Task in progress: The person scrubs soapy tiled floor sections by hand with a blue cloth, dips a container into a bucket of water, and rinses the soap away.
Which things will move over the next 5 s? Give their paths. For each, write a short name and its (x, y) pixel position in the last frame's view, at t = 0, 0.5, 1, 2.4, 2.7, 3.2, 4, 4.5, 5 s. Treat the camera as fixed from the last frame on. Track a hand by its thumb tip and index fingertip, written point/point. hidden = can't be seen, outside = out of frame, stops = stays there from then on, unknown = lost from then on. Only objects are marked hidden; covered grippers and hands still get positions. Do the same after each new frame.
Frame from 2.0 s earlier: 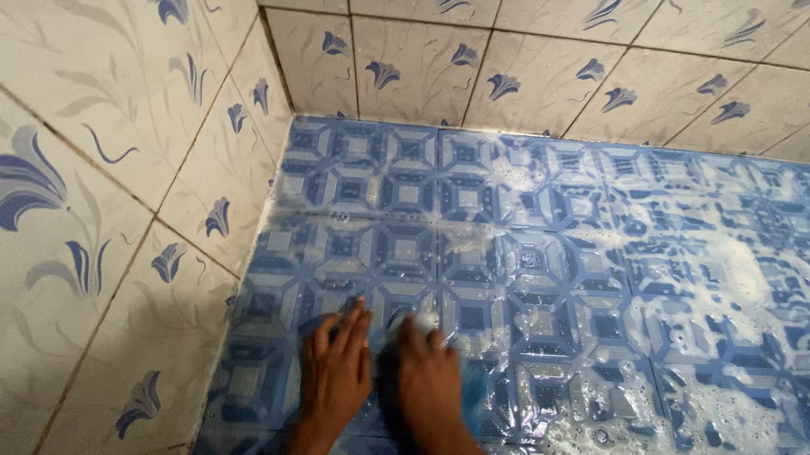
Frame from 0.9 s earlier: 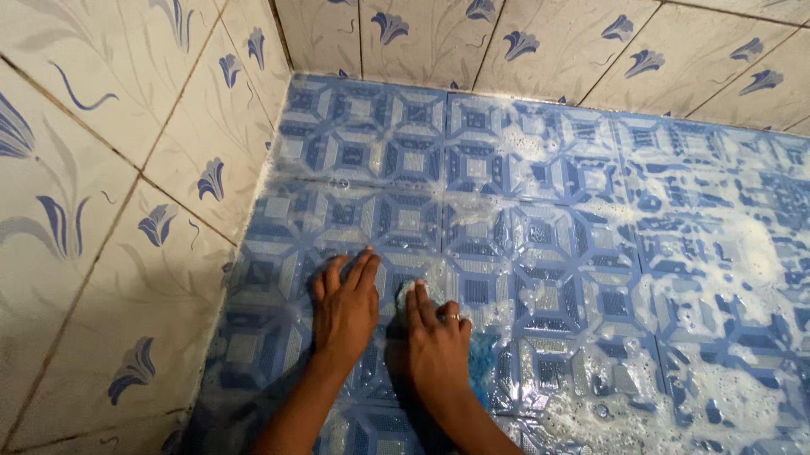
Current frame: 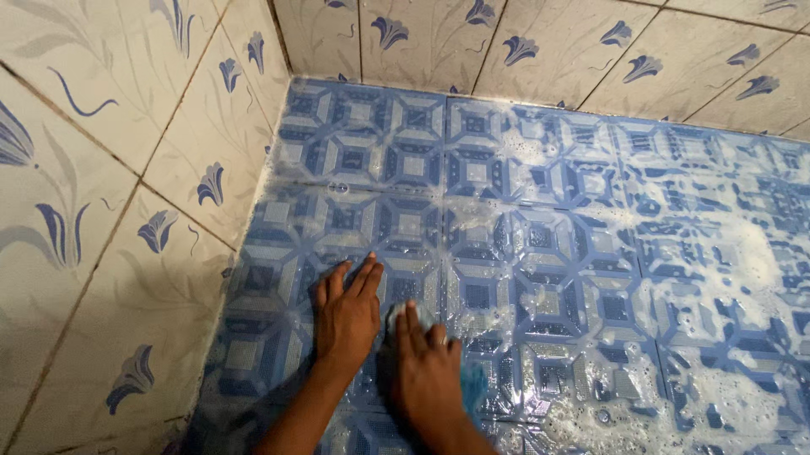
blue scrubbing cloth: (453, 364) (464, 326) (442, 319) (443, 357) (445, 344) (438, 327) (464, 302) (434, 271) (449, 297)
left hand: (374, 295)/(376, 263) (373, 296)/(375, 265) (364, 306)/(371, 254) (368, 304)/(368, 251) (369, 305)/(368, 251) (363, 312)/(361, 249) (368, 312)/(368, 247) (361, 301)/(367, 250) (360, 304)/(365, 250)
right hand: (390, 353)/(403, 308) (429, 316)/(418, 272) (381, 318)/(390, 270) (391, 345)/(386, 302) (391, 337)/(385, 298) (450, 307)/(438, 274) (419, 283)/(424, 269) (419, 271)/(409, 244) (408, 272)/(408, 256)

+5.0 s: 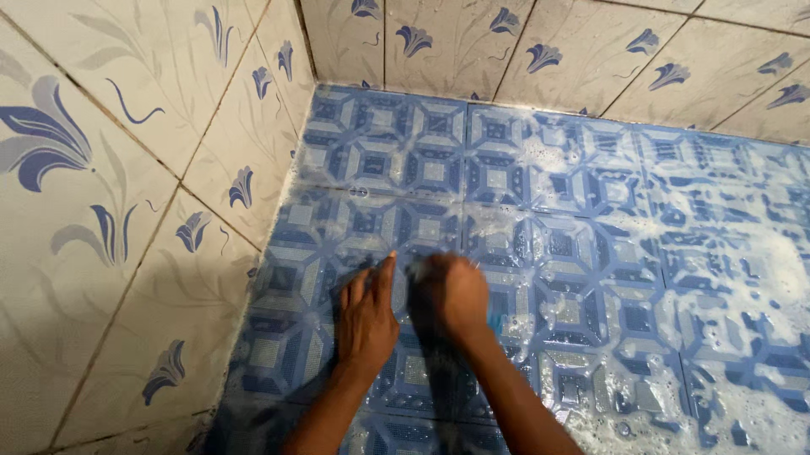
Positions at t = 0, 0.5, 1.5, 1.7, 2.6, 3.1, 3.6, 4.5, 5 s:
blue scrubbing cloth: (471, 303) (461, 286) (474, 318) (477, 332) (461, 332) (458, 308) (485, 292) (498, 321) (482, 347)
left hand: (381, 306)/(389, 253) (384, 307)/(388, 254) (383, 312)/(377, 253) (378, 311)/(370, 254) (364, 299)/(347, 250) (368, 301)/(350, 250) (377, 305)/(367, 250) (393, 317)/(398, 256) (396, 318)/(400, 255)
right hand: (430, 277)/(430, 260) (425, 265)/(419, 248) (442, 285)/(442, 275) (431, 314)/(427, 293) (410, 319)/(397, 299) (413, 303)/(406, 279) (439, 288)/(430, 268) (462, 310)/(454, 286) (446, 335)/(442, 314)

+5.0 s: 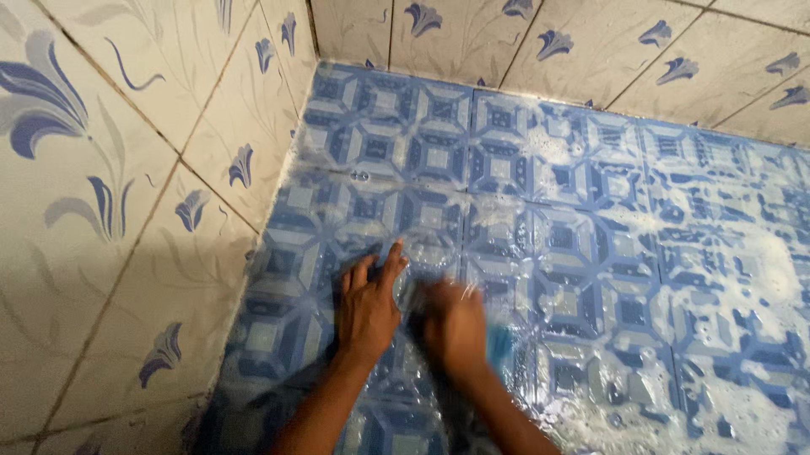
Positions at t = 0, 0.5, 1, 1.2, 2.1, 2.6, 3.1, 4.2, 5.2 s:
blue scrubbing cloth: (476, 329) (489, 333) (476, 338) (472, 290) (462, 278) (463, 326) (457, 333) (479, 295) (496, 268)
left hand: (391, 300)/(396, 237) (383, 294)/(395, 238) (383, 291)/(395, 241) (381, 290)/(394, 247) (373, 287)/(377, 234) (375, 290)/(373, 235) (376, 294)/(371, 235) (377, 281)/(371, 236) (384, 279)/(375, 234)
right hand: (441, 316)/(437, 296) (446, 304)/(439, 293) (438, 316)/(429, 289) (435, 275)/(431, 252) (417, 268)/(413, 251) (423, 309)/(417, 282) (418, 308)/(409, 288) (437, 271)/(436, 258) (460, 243)/(463, 232)

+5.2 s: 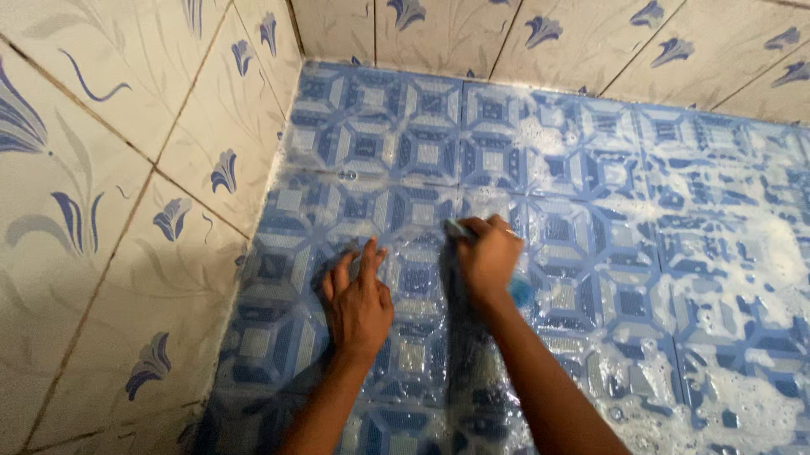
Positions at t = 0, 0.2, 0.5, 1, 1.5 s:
blue scrubbing cloth: (496, 268) (456, 300) (479, 244) (456, 212) (454, 215)
left hand: (381, 283)/(370, 238) (383, 286)/(372, 236) (382, 269)/(370, 222) (375, 226)/(366, 181) (378, 227)/(368, 178)
right hand: (459, 244)/(461, 232) (414, 280)/(411, 265) (433, 224)/(434, 214) (417, 196)/(416, 180) (416, 206)/(417, 188)

